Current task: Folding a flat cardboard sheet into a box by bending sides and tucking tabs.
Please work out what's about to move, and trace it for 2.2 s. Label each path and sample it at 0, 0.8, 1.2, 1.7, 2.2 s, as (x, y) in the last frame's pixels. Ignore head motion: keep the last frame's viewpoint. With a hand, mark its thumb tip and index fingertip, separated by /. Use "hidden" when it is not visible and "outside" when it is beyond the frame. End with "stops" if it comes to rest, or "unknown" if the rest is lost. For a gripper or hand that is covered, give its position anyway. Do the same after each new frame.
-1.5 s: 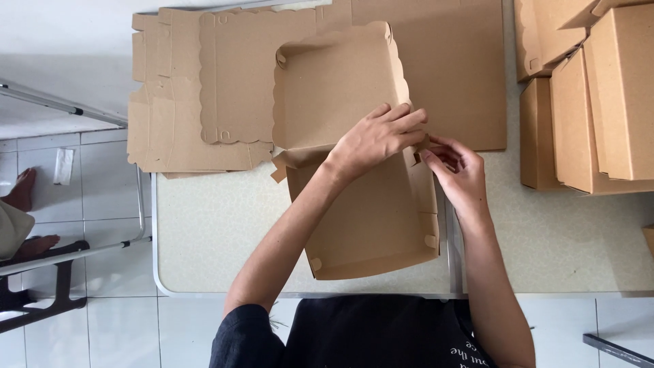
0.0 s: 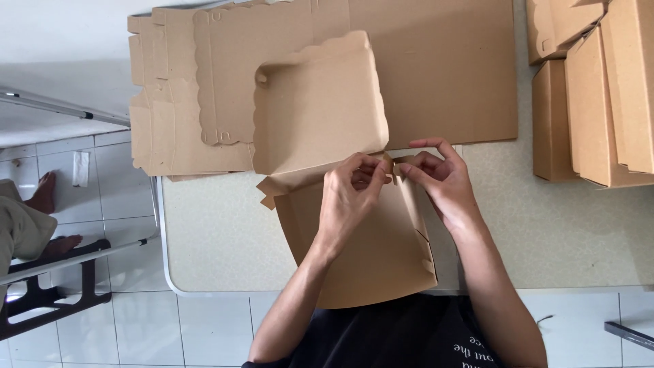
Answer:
brown cardboard box with scalloped lid: (335, 172) (344, 173) (342, 172) (344, 167) (345, 158)
left hand: (384, 167)/(386, 169) (404, 173)/(400, 176) (406, 177)/(409, 177) (392, 171)/(401, 171) (395, 162)/(397, 169)
right hand: (402, 168)/(409, 143) (409, 163)/(424, 149) (413, 163)/(425, 149) (409, 162)/(413, 152) (407, 162)/(422, 148)

